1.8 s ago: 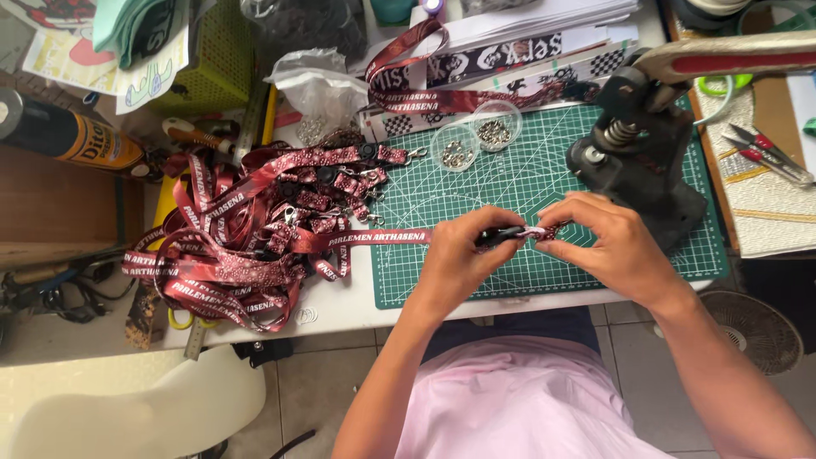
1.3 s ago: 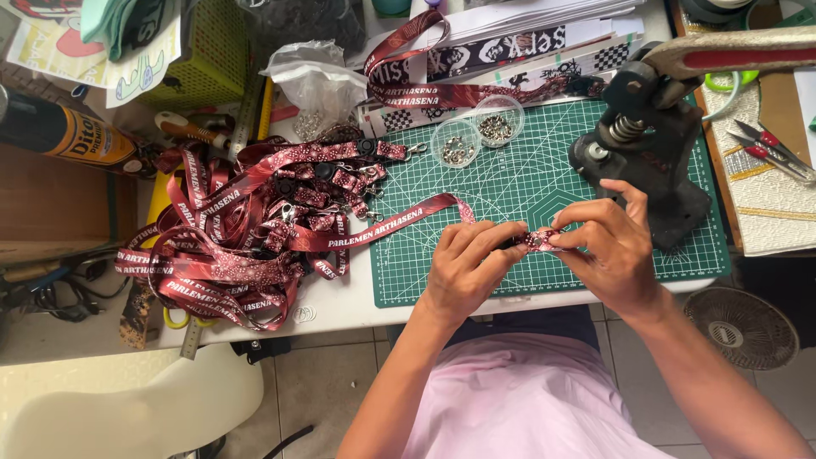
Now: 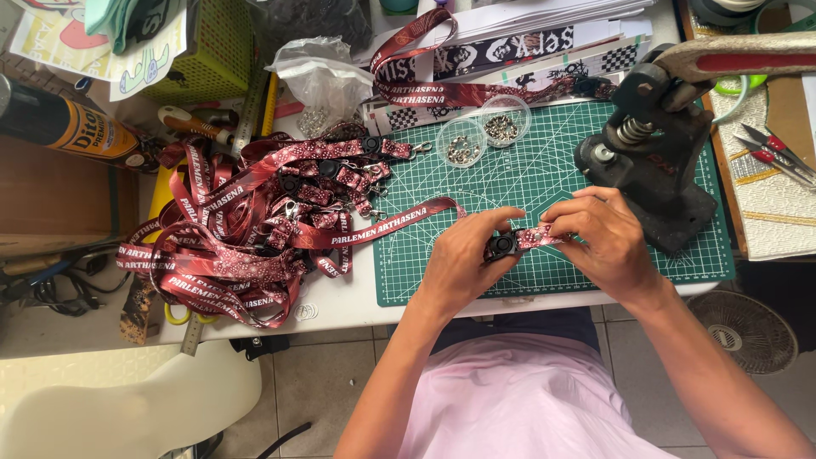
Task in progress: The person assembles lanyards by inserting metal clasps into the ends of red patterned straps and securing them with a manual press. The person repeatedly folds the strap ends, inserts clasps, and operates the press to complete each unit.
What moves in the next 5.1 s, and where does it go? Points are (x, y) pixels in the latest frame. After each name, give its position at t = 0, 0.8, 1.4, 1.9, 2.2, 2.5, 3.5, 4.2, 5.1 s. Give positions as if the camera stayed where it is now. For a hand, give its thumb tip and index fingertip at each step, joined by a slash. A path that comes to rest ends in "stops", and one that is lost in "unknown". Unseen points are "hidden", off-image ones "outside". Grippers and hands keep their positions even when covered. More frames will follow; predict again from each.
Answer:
left hand: (515, 257)/(514, 216) (518, 252)/(511, 223) (519, 243)/(513, 232) (522, 240)/(519, 232) (519, 241)/(530, 211) (507, 242)/(522, 207) (502, 246)/(514, 211) (502, 247)/(514, 212) (514, 257)/(526, 205)
right hand: (541, 238)/(554, 231) (542, 238)/(554, 227) (539, 246)/(530, 229) (542, 240)/(535, 230) (547, 237)/(541, 222) (550, 239)/(546, 224) (550, 241)/(552, 230) (551, 241)/(552, 230) (539, 246)/(534, 240)

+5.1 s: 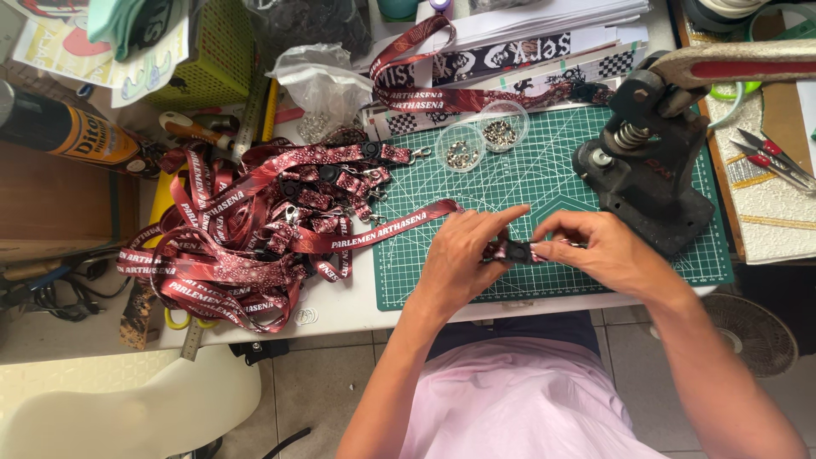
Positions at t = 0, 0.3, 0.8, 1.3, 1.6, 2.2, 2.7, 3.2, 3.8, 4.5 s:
red printed lanyard with black buckle: (412, 219) (410, 219) (408, 223) (407, 223) (405, 224) (401, 227) (402, 226) (417, 232) (438, 200) (441, 194)
left hand: (513, 260)/(525, 208) (503, 258)/(504, 235) (507, 240)/(503, 236) (503, 228)/(500, 231) (503, 234)/(501, 233) (498, 238)/(500, 241) (515, 235)/(515, 231) (534, 211)/(535, 207) (582, 108)/(576, 108) (577, 127)/(576, 123)
right hand: (538, 249)/(534, 244) (564, 238)/(556, 231) (576, 220)/(563, 218) (577, 218)/(561, 219) (572, 219)/(555, 222) (570, 219)/(553, 220) (579, 233)/(569, 224) (594, 225)/(594, 212) (755, 104)/(739, 119) (616, 95)/(621, 89)

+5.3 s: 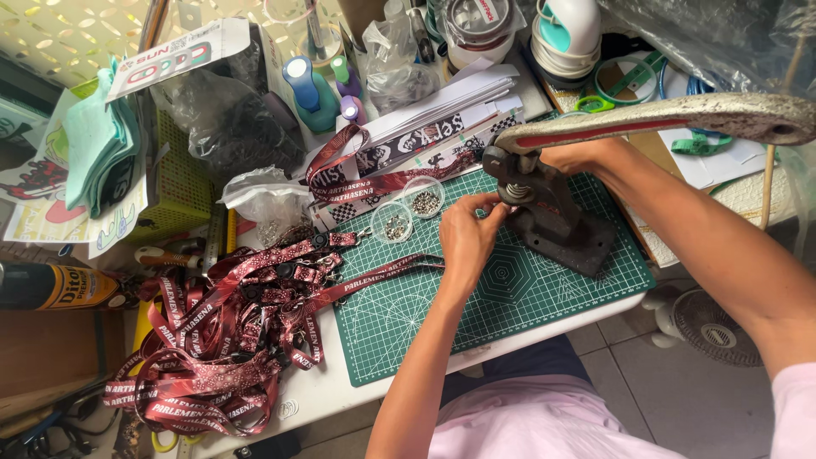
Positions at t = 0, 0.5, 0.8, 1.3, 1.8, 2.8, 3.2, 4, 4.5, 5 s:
manual press with long red and silver lever: (650, 120) (650, 120) (650, 120) (650, 120) (581, 133) (592, 162) (586, 163) (569, 188) (580, 136) (582, 128)
left hand: (505, 205)/(501, 199) (515, 209)/(507, 203) (513, 210)/(504, 207) (513, 209)/(504, 203) (509, 219)/(504, 212) (521, 216)/(506, 206) (561, 219)/(551, 189) (705, 234)/(700, 214) (510, 190)/(520, 160) (515, 225)/(502, 203)
right hand: (526, 142)/(524, 148) (520, 171)/(510, 172) (528, 186)/(512, 172) (552, 174)/(554, 154) (583, 172)/(607, 157) (597, 179)/(631, 170) (606, 176)/(648, 184) (670, 238)/(686, 245) (581, 141)/(616, 124) (663, 208)/(653, 220)

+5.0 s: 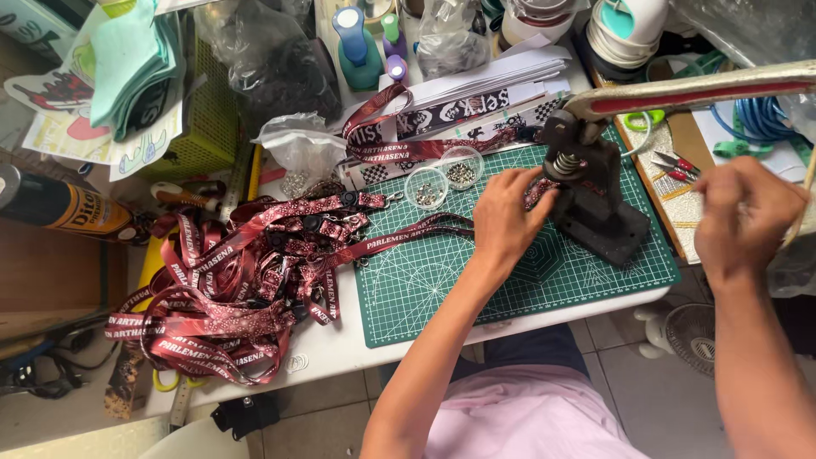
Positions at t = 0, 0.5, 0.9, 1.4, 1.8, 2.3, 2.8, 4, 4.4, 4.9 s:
red printed lanyard with black buckle: (418, 229) (415, 227) (405, 232) (403, 231) (404, 228) (404, 230) (398, 236) (399, 236) (405, 234) (402, 245)
left hand: (550, 192)/(539, 170) (531, 191)/(523, 178) (489, 238)/(485, 223) (464, 262)/(461, 242) (467, 268)/(465, 242) (466, 262)/(467, 246) (460, 257)/(473, 266) (439, 260)/(441, 253) (420, 262)/(421, 254) (419, 288)/(425, 282)
right hand: (716, 178)/(697, 196) (629, 211)/(624, 226) (525, 249)/(524, 205) (495, 266)/(493, 239) (494, 270)/(491, 242) (494, 266)/(492, 243) (502, 255)/(506, 273) (510, 250)/(500, 247) (513, 261)/(508, 248) (498, 274)/(497, 244)

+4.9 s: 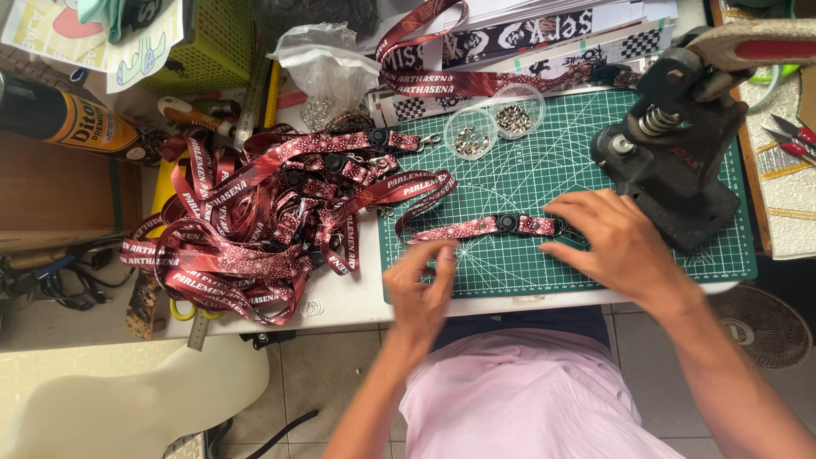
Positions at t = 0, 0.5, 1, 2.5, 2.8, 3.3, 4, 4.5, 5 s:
red printed lanyard with black buckle: (433, 194) (426, 200) (414, 202) (421, 189) (414, 191) (406, 196) (372, 213) (383, 222) (514, 153)
left hand: (453, 252)/(461, 245) (465, 236)/(488, 221) (430, 205)/(453, 198) (414, 183)/(436, 176) (382, 174)/(406, 164) (379, 183)/(400, 172) (345, 209)/(363, 206) (291, 216)/(307, 203) (95, 134)/(107, 108)
right hand: (547, 247)/(552, 212) (550, 257)/(553, 237) (523, 260)/(520, 238) (509, 250)/(506, 249) (518, 247)/(514, 245) (519, 243)/(514, 242) (494, 209)/(489, 197) (558, 220)/(548, 209) outside

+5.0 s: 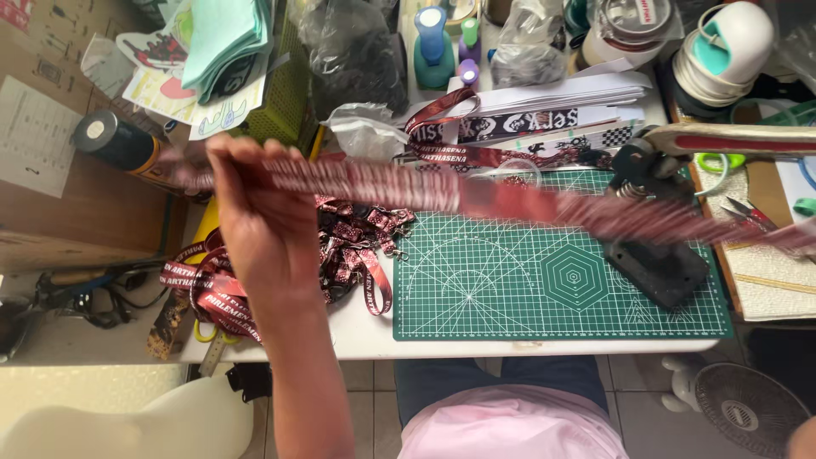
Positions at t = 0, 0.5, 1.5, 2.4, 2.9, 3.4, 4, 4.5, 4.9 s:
red printed lanyard with black buckle: (491, 198) (565, 38) (475, 118) (480, 126) (491, 128) (472, 134) stops
red printed lanyard with black buckle: (326, 208) (326, 208) (326, 208) (326, 208) (326, 208) (326, 208) (326, 208) (339, 194) (325, 188)
left hand: (211, 161)/(226, 145) (330, 56)/(339, 55) (308, 102)/(319, 111) (319, 102)/(325, 100) (355, 110)/(351, 98) (366, 119)/(366, 107) (448, 232)/(443, 230) (411, 191)/(409, 185) (412, 180)/(406, 180)
right hand: (770, 168)/(772, 154) (726, 71)/(728, 65) (664, 114)/(659, 110) (669, 117)/(671, 110) (683, 129)/(680, 119) (726, 141)/(733, 137) (515, 234)/(516, 222) (482, 199)/(479, 201) (498, 168)/(493, 162)

